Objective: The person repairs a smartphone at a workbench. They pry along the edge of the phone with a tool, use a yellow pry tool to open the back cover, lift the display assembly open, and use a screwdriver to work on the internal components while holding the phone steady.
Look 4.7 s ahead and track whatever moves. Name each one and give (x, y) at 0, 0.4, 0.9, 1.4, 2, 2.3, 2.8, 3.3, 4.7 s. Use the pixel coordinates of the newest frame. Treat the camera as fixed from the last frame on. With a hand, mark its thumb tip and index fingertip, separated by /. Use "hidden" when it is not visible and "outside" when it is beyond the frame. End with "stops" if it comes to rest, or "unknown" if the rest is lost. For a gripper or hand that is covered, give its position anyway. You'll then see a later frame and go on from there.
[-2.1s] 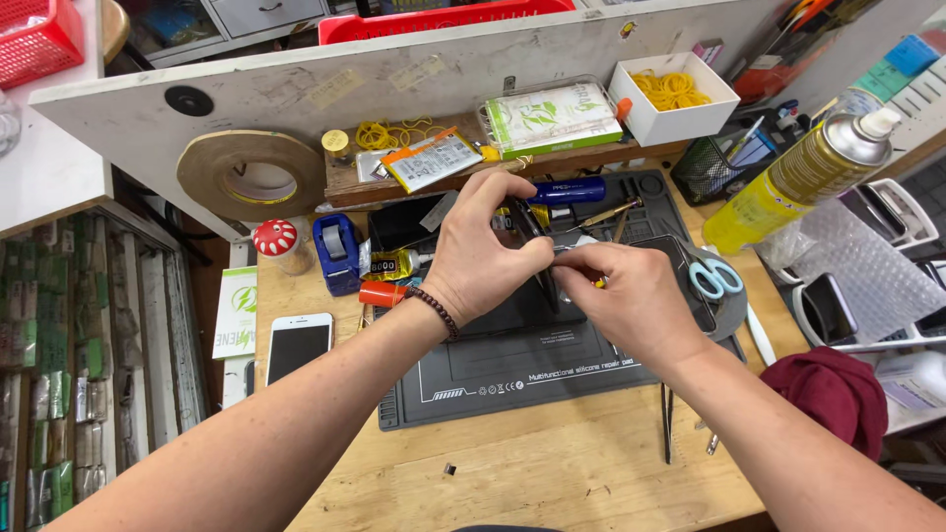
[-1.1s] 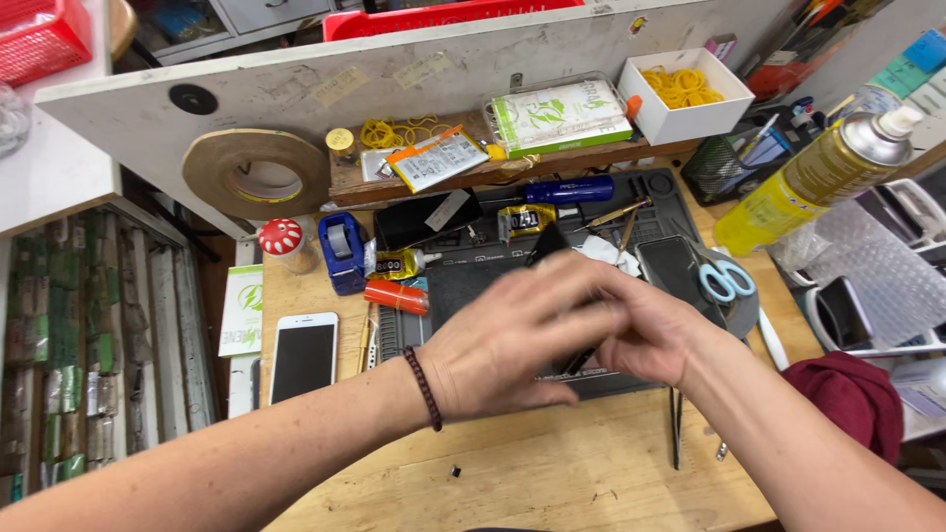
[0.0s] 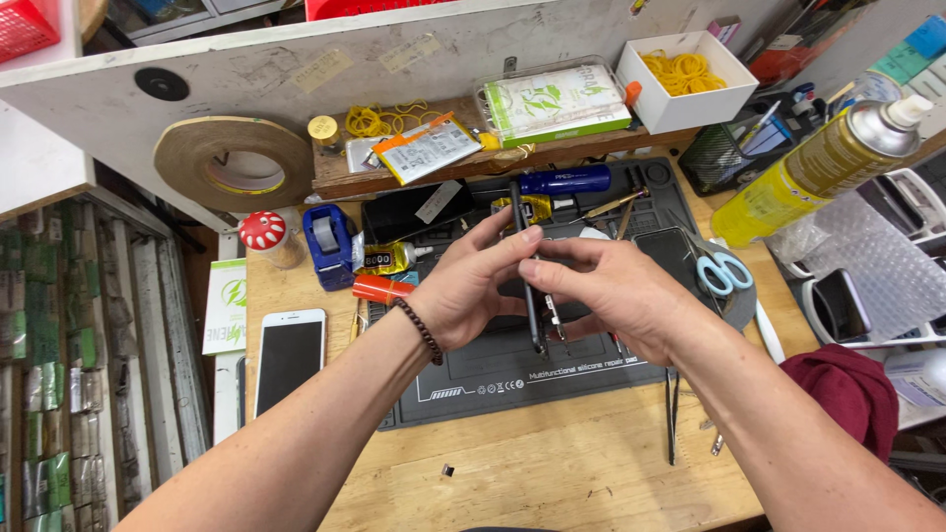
black smartphone under repair: (532, 273) (485, 292) (527, 299) (515, 272) stops
yellow-handled pry tool: hidden (609, 298) (606, 249) (585, 237) (568, 231) (565, 230) (564, 228) (551, 225) (549, 215)
left hand: (527, 233)/(533, 211) (481, 241)/(513, 263) (518, 274)/(512, 262) (525, 325)/(494, 231) (508, 312)/(482, 265) stops
right hand: (531, 267)/(523, 256) (604, 278)/(612, 270) (610, 257)/(618, 250) (583, 238)/(590, 233) (571, 237)/(574, 219) (569, 234)/(572, 218) (568, 234)/(570, 217) (556, 229)/(556, 218) (550, 223)/(562, 210)

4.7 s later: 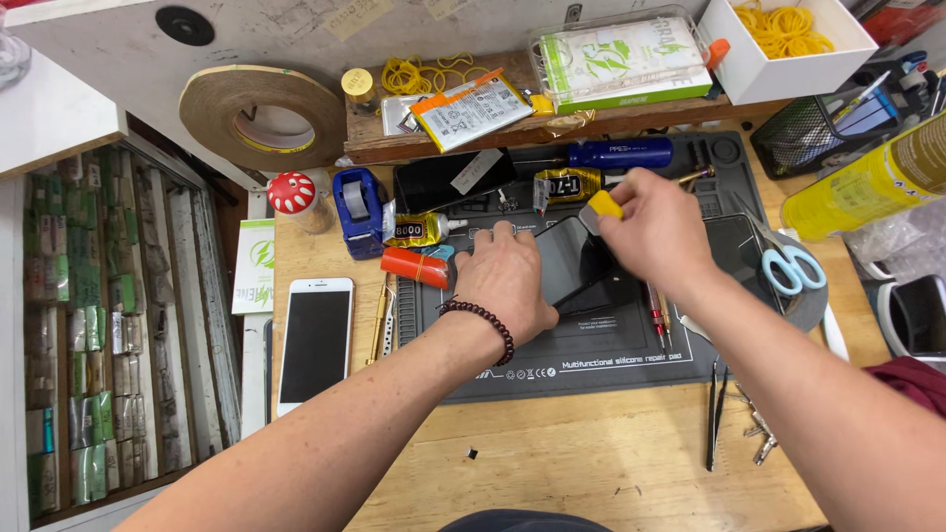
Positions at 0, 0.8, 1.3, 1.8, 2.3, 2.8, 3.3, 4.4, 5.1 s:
black smartphone under repair: (559, 265) (563, 270) (568, 263) (564, 273) (585, 249) (557, 282) (569, 302) (583, 309) (580, 308)
yellow-handled pry tool: (600, 208) (608, 232) (603, 203) (648, 225) hidden hidden hidden hidden hidden
left hand: (540, 316)/(517, 257) (551, 324)/(526, 259) (548, 319)/(524, 253) (553, 333)/(526, 263) (554, 317)/(553, 228) (549, 240)/(542, 193) (576, 249)/(571, 194) (610, 271)/(590, 198) (621, 284)/(617, 205)
right hand: (601, 217)/(616, 203) (614, 239)/(621, 228) (603, 215)/(619, 196) (646, 237)/(661, 216) (561, 244)/(618, 213) (566, 263)/(564, 217) (572, 297)/(574, 223) (610, 226)/(595, 190) (625, 212)/(615, 206)

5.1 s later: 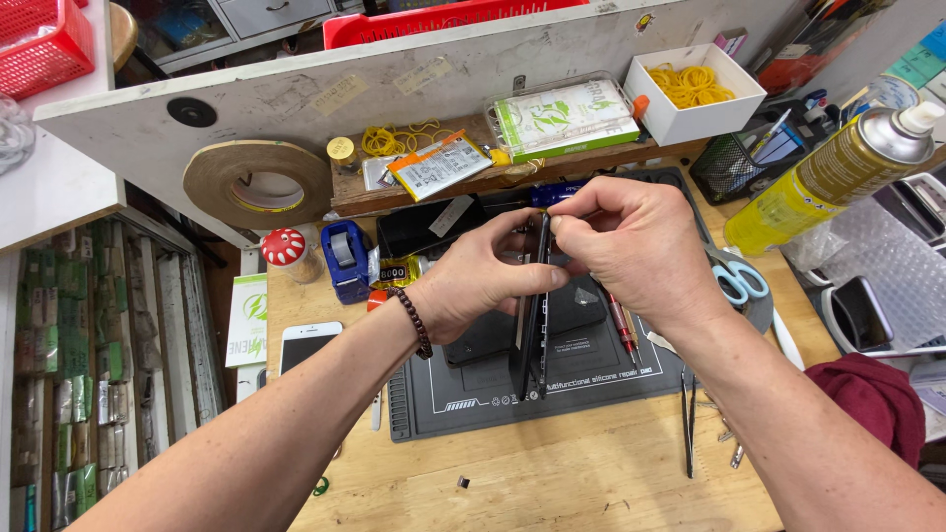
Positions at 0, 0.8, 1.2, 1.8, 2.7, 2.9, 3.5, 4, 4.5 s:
black smartphone under repair: (534, 303) (558, 274) (554, 283) (550, 263) (542, 265) (544, 275) (530, 289) (518, 288) (523, 314)
left hand: (560, 279)/(559, 223) (583, 259)/(581, 175) (578, 254)/(572, 194) (579, 271)/(565, 173) (545, 227)/(543, 191) (531, 231)/(547, 216) (475, 238)/(519, 249) (493, 308)/(497, 298) (479, 295)/(450, 245)
right hand: (557, 224)/(550, 221) (590, 212)/(578, 160) (580, 209)/(570, 186) (593, 192)/(583, 181) (545, 278)/(537, 224) (547, 279)/(536, 234) (594, 249)/(570, 247) (534, 253)/(522, 244) (524, 277)/(513, 264)

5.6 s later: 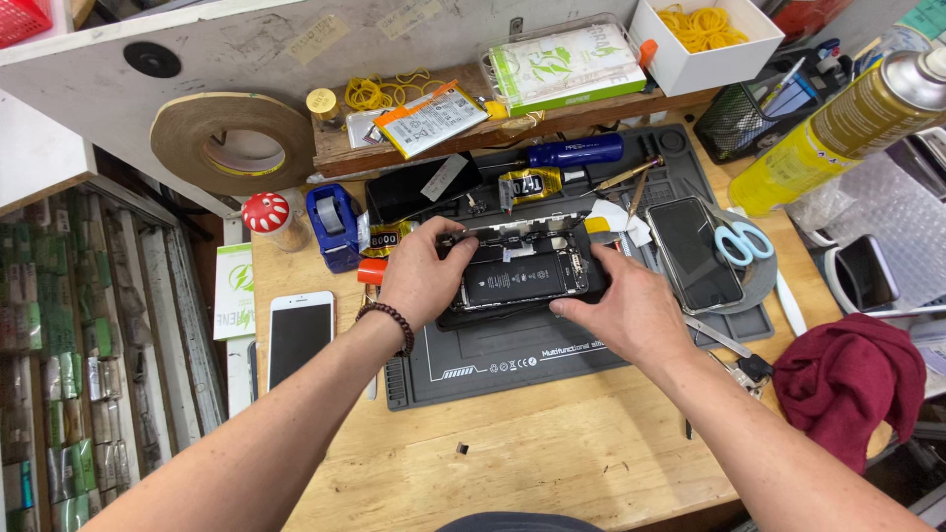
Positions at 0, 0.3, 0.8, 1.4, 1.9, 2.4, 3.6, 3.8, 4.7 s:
black smartphone under repair: (520, 270) (520, 253) (525, 248) (528, 242) (519, 235) (526, 246) (544, 252) (542, 251) (529, 234)
gold precision screwdriver: (630, 174) (630, 174) (630, 174) (648, 147) (659, 130) (632, 221) stops
bronze screwdriver with red cap: (637, 195) (637, 195) (637, 195) (637, 195) (637, 195) (637, 195) (637, 195) (637, 195) (668, 140)
left hand: (472, 243)/(462, 238) (473, 225)/(470, 222) (476, 217)/(477, 218) (473, 211)/(471, 214) (464, 206)/(464, 214) (470, 215)/(470, 221) (489, 221)/(485, 228) (489, 219)/(485, 226) (474, 203)/(472, 209)
right hand: (556, 308)/(595, 241) (561, 279)/(591, 238) (650, 251)/(661, 204) (627, 151)/(646, 174) (643, 140)/(650, 138) (661, 209)/(692, 190) (945, 257)/outside (941, 256)/outside (660, 156)/(663, 150)

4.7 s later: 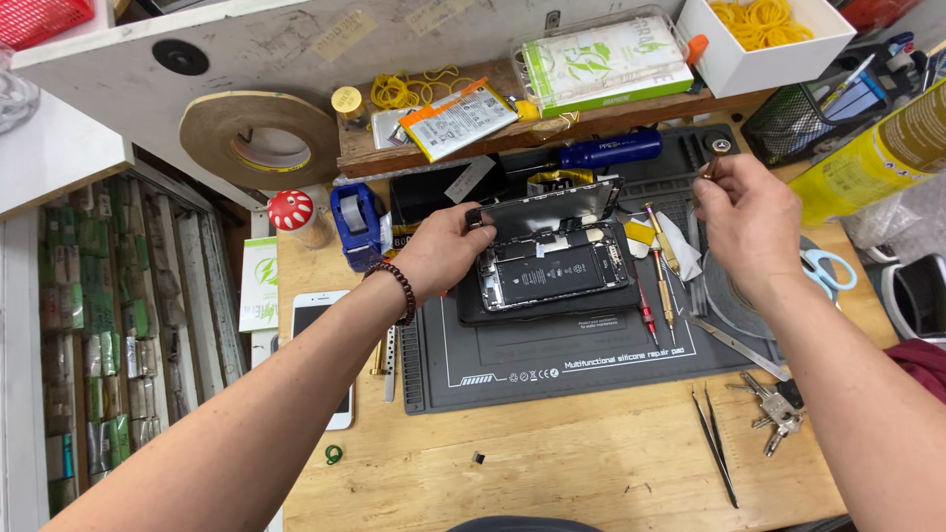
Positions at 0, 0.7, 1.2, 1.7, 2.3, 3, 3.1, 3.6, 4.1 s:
black smartphone under repair: (551, 266) (553, 272) (530, 276) (520, 272) stops
bronze screwdriver with red cap: (711, 163) (719, 193) (592, 224) (576, 221) (567, 226) (534, 247) (534, 236) (536, 241) (542, 238)
left hand: (494, 231)/(492, 236) (500, 237)/(500, 233) (481, 237)/(480, 236) (477, 233)/(480, 233) stops
right hand: (701, 185)/(705, 177) (708, 194)/(739, 176) (574, 232)/(596, 197) (558, 232)/(578, 190) (550, 235)/(569, 193) (517, 232)/(518, 214) (518, 235)/(516, 218) (522, 233)/(532, 223) (539, 235)/(536, 215)

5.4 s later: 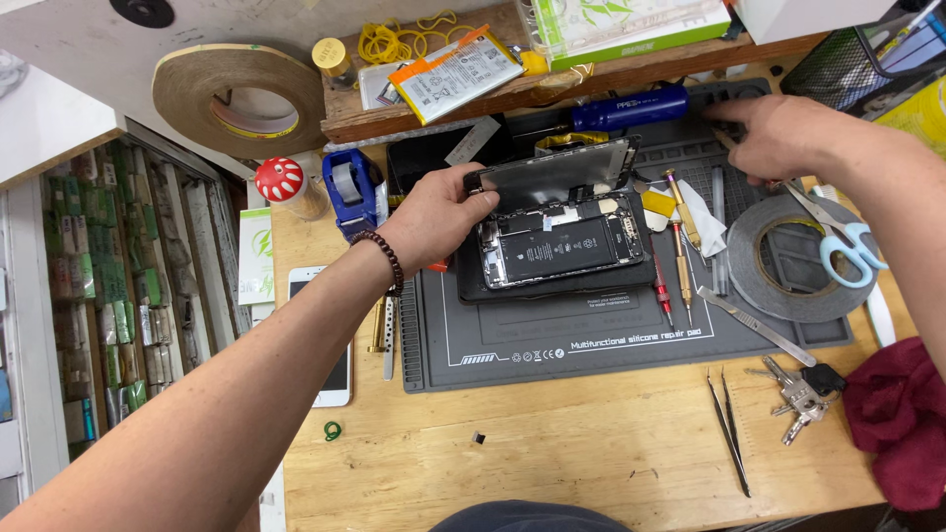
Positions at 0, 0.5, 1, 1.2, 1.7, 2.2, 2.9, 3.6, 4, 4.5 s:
black smartphone under repair: (559, 236) (553, 237) (550, 238) (553, 237) (551, 235) (549, 236) (537, 251) (517, 250) stops
bronze screwdriver with red cap: (727, 140) (730, 145) (727, 144) (728, 136) (727, 126) (727, 133) (795, 192) (578, 201) (573, 191) (569, 191)
left hand: (498, 198)/(494, 208) (491, 198)/(491, 205) (487, 198)/(490, 204) (490, 196)/(489, 204) (490, 193)/(495, 195) (490, 195)/(494, 199) (480, 201)/(482, 180) (456, 198)/(459, 176) stops
right hand: (751, 158)/(712, 108) (742, 150)/(706, 117) (731, 158)/(712, 117) (735, 147)/(713, 106) (723, 140)/(710, 113) (729, 149)/(711, 118) (797, 186)/(750, 185) (561, 199)/(583, 163) (550, 193)/(568, 159) (548, 197)/(565, 160)

